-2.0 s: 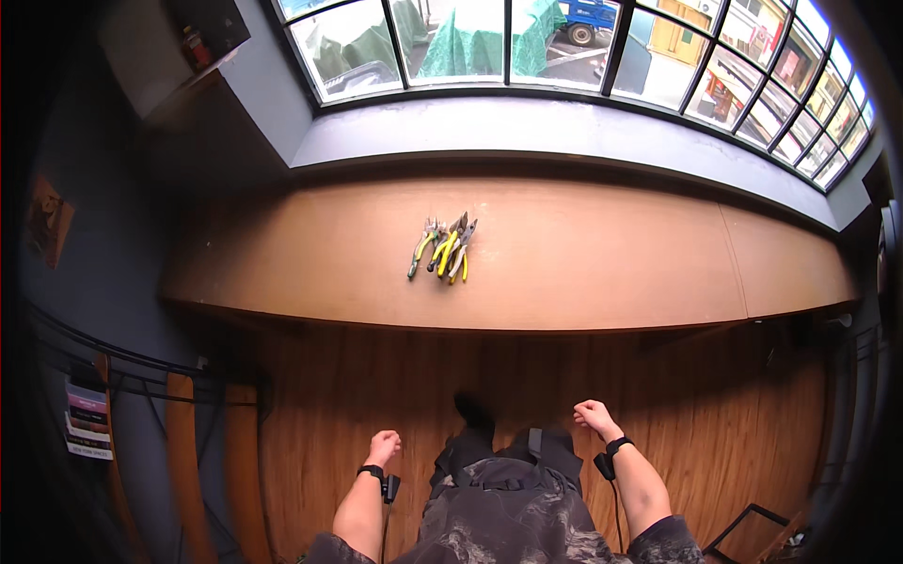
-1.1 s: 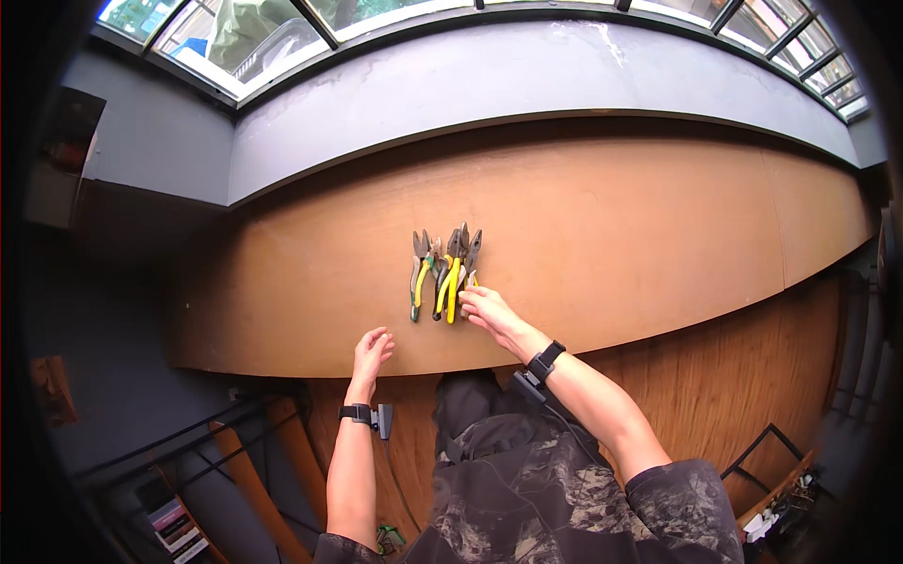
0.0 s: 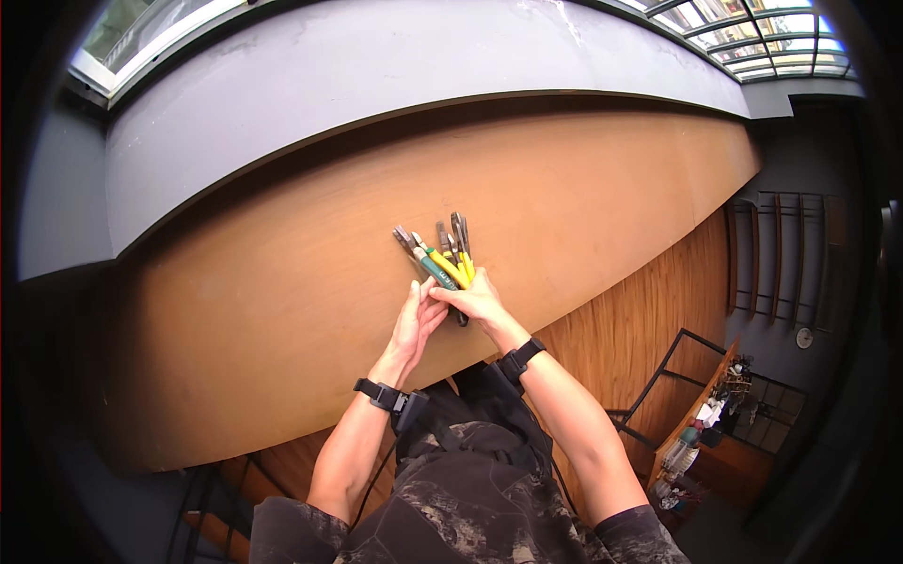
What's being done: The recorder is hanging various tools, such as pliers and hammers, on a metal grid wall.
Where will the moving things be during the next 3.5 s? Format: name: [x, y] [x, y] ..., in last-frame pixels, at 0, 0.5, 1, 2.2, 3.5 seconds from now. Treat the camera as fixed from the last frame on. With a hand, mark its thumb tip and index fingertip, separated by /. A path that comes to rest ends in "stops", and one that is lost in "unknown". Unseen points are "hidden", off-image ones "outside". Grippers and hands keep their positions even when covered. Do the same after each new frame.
bunch of yellow-handled pliers: [461, 257] [471, 254] [474, 259] [462, 251] [328, 443]
left hand: [419, 281]/[438, 277] [424, 271]/[438, 278] [421, 268]/[440, 273] [349, 219]/[356, 227] [562, 357]/[561, 357]
right hand: [437, 288]/[462, 277] [448, 274]/[452, 267] [441, 263]/[443, 267] [455, 287]/[473, 273] [349, 435]/[339, 425]

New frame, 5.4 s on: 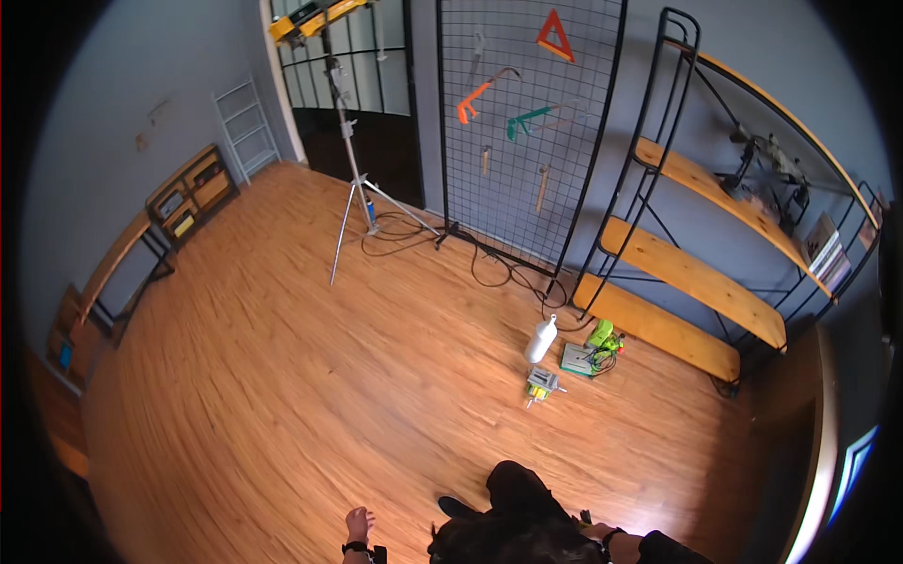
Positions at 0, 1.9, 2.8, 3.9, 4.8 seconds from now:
green and grey pliers: hidden [447, 221] [459, 280] [469, 255] [469, 230]
yellow and green cutting pliers: hidden [460, 212] [467, 276] [461, 269] [461, 269]
bunch of yellow-handled pliers: [586, 525] [450, 216] [460, 279] stops
left hand: [366, 512]/[368, 511] [444, 217]/[447, 232] [458, 283]/[460, 287] [469, 257]/[469, 260] [474, 231]/[471, 235]
right hand: [573, 534]/[581, 535] [452, 225]/[454, 227] [463, 282]/[462, 284] [467, 263]/[469, 262] [465, 237]/[468, 237]

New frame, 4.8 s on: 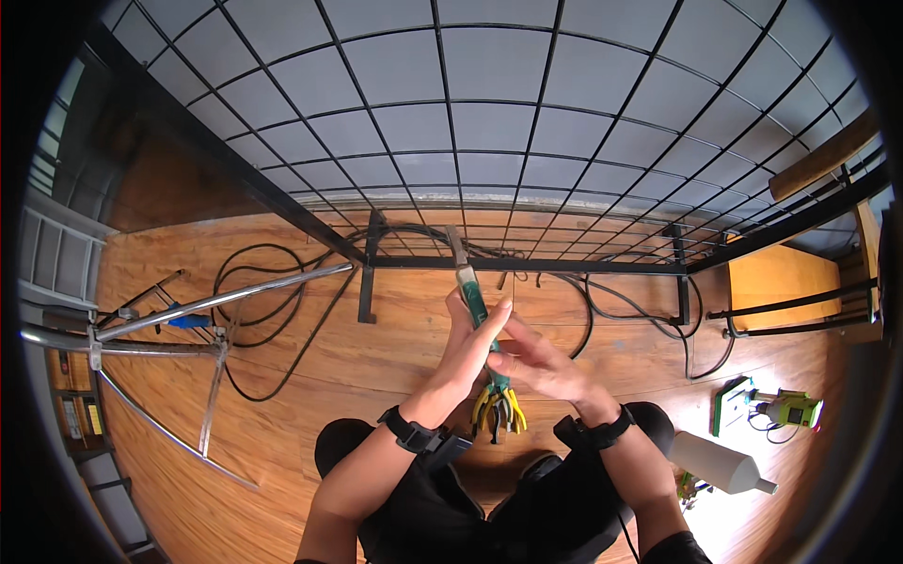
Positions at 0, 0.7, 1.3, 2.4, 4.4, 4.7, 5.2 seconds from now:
green and grey pliers: [470, 292] [516, 237] [516, 248] [504, 236] [488, 213] [489, 209] [489, 232]
left hand: [504, 303]/[477, 292] [512, 265]/[518, 247] [512, 281]/[516, 247] [489, 274]/[491, 239] [472, 259]/[470, 249] [470, 254]/[467, 243] [467, 291]/[464, 279]
right hand: [492, 365]/[479, 321] [580, 270]/[542, 279] [572, 285]/[539, 277] [548, 281]/[531, 264] [509, 262]/[510, 252] [509, 257]/[511, 244] [502, 302]/[505, 286]

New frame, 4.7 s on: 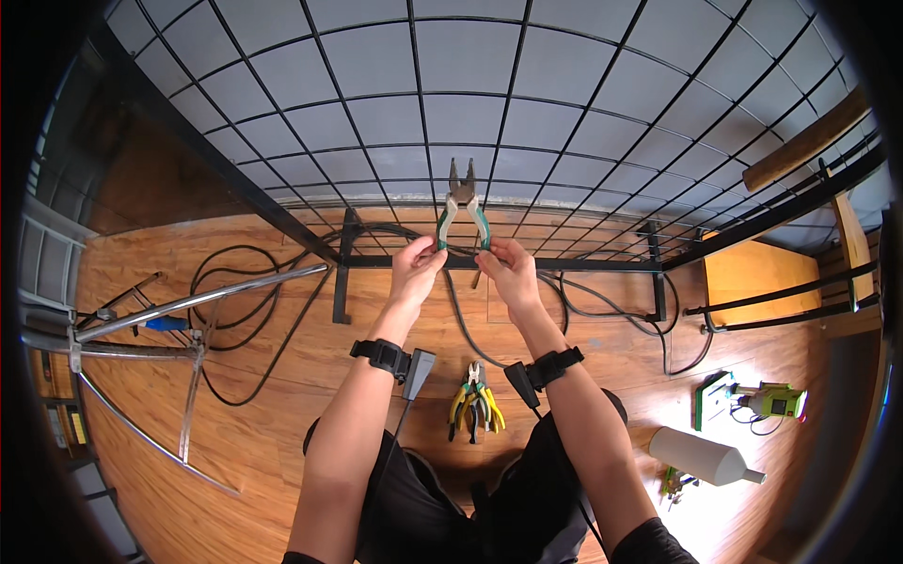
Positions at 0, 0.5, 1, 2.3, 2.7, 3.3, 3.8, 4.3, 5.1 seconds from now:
green and grey pliers: [463, 207] [463, 228] [482, 245] [574, 227] [562, 204] [504, 189] [500, 191] [505, 193] [502, 199]
left hand: [444, 252]/[441, 241] [441, 287]/[438, 276] [452, 303]/[447, 282] [437, 217]/[436, 199] [453, 225]/[451, 203] [462, 242]/[459, 221] [458, 246]/[456, 228] [465, 259]/[462, 238] [468, 316]/[468, 280]
right hand: [483, 254]/[485, 242] [476, 298]/[479, 283] [486, 310]/[485, 287] [578, 241]/[575, 231] [556, 217]/[555, 214] [494, 206]/[501, 207] [486, 208]/[498, 211] [497, 229]/[509, 220] [496, 342]/[499, 331]

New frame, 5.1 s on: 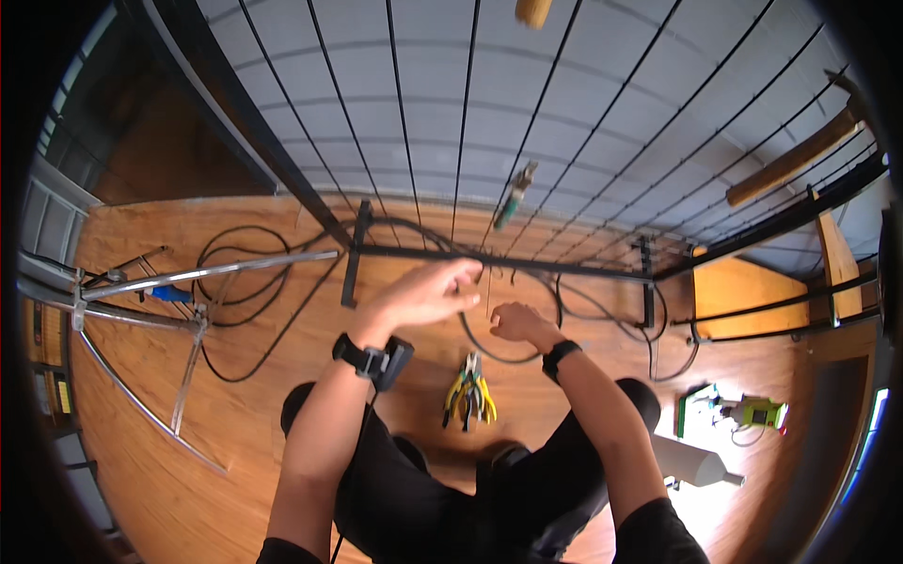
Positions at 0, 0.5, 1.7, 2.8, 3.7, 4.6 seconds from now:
yellow and green cutting pliers: [470, 384] [470, 384] [476, 279] [573, 144] [700, 78] [559, 58]
left hand: [475, 298]/[476, 268] [474, 292]/[473, 264] [385, 167]/[400, 157] [377, 164]/[394, 158] [385, 167]/[402, 161] [389, 162]/[406, 158]
right hand: [492, 334]/[495, 325] [476, 390]/[484, 381] [483, 301]/[494, 279] [564, 159]/[584, 156] [658, 117]/[693, 115] [489, 146]/[562, 116]

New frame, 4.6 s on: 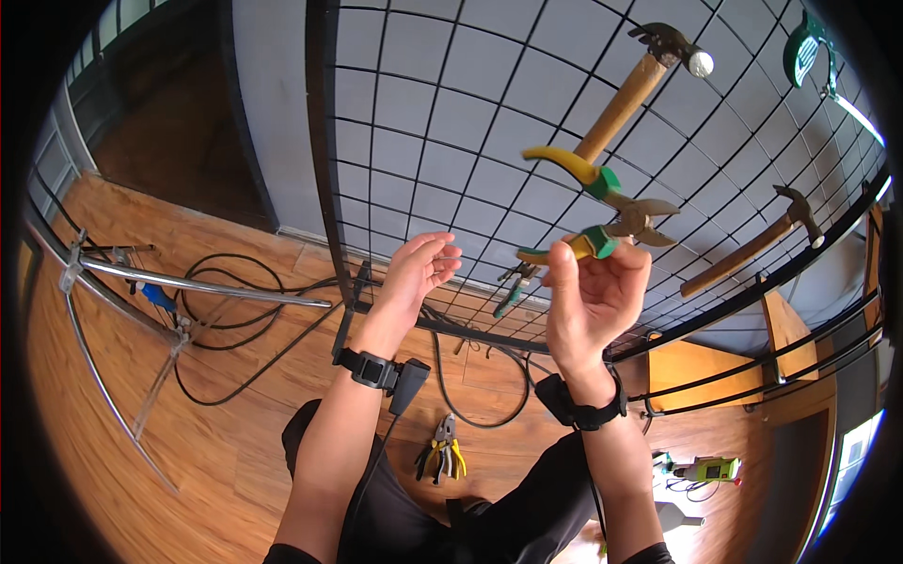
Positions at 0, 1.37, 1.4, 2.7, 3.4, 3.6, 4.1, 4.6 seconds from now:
yellow and green cutting pliers: [600, 209] [455, 168] stops
black-handled pliers: [440, 447] [440, 447] [440, 447] [453, 415] [546, 351] [573, 343] [664, 280] [672, 204]
left hand: [439, 240]/[449, 239] [463, 285]/[465, 292] [470, 299]/[471, 306] [441, 426]/[435, 420] [503, 322]/[500, 331] [523, 313]/[523, 320] [497, 280]/[513, 278] [477, 267]/[496, 276]
right hand: [550, 252]/[593, 241] [461, 301]/[456, 313] [464, 314]/[458, 327] [436, 433]/[443, 434] [521, 338]/[511, 345] [535, 328]/[527, 330] [648, 266]/[645, 257] [678, 192]/[673, 200]

